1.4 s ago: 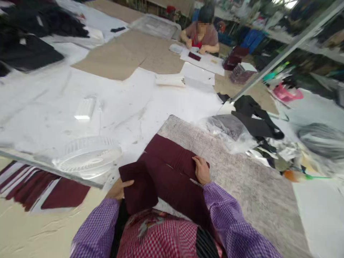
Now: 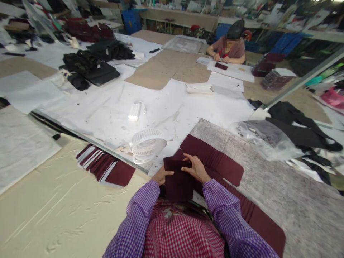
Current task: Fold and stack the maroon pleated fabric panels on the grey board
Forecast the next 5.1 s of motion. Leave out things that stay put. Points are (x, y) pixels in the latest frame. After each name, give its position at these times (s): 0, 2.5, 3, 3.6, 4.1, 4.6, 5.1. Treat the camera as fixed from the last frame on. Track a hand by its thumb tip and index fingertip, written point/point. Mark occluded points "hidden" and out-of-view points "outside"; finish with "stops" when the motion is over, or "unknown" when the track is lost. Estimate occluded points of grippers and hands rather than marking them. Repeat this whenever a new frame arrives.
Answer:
stack of maroon fabric pieces: (178, 179) (174, 168) stops
left hand: (173, 166)/(176, 164) (169, 162)/(173, 157) (168, 162)/(174, 157) (168, 162)/(175, 158) (168, 162)/(175, 157) (167, 163)/(177, 159) (167, 162)/(178, 159)
right hand: (182, 168)/(183, 155) (233, 164)/(234, 164) (233, 166)/(235, 165) (234, 167)/(234, 163) (226, 165)/(230, 157) (223, 155)/(227, 147) (242, 172)/(250, 168)

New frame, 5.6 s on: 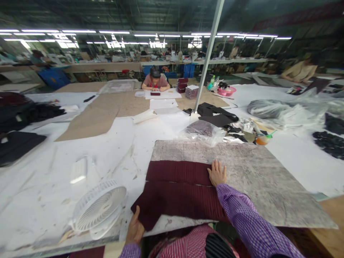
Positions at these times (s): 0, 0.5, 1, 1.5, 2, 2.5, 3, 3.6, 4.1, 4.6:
stack of maroon fabric pieces: (147, 209) (169, 201) (193, 214) (187, 207) (188, 214) (189, 208) (191, 204) (193, 205) (196, 207) (200, 213)
left hand: (140, 206)/(144, 198) (157, 196)/(157, 180) (190, 209)/(191, 184) (184, 202)/(183, 179) (167, 187)/(181, 180) (170, 185)/(176, 180) (171, 181)/(178, 173) (172, 181)/(181, 171) (196, 203)/(189, 175) (194, 199)/(195, 182)
right hand: (209, 169)/(211, 162) (181, 194)/(182, 170) (205, 202)/(204, 191) (205, 208)/(197, 204) (203, 203)/(199, 203) (203, 200)/(201, 205) (202, 194)/(202, 198) (204, 191)/(199, 192) (205, 194)/(200, 193) (209, 195)/(207, 182)

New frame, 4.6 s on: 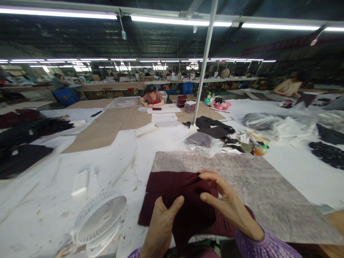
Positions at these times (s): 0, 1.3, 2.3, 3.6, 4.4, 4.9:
stack of maroon fabric pieces: (192, 208) (184, 200) (187, 209) (194, 200) (231, 190) (212, 186)
left hand: (186, 195)/(188, 182) (179, 188)/(176, 174) (168, 185)/(173, 189) (186, 205)/(181, 182) (142, 212)/(136, 207) (141, 220)/(134, 214)
right hand: (200, 193)/(199, 183) (193, 192)/(189, 189) (205, 204)/(211, 209) (200, 192)/(196, 189) (220, 177)/(223, 179) (204, 177)/(205, 177)

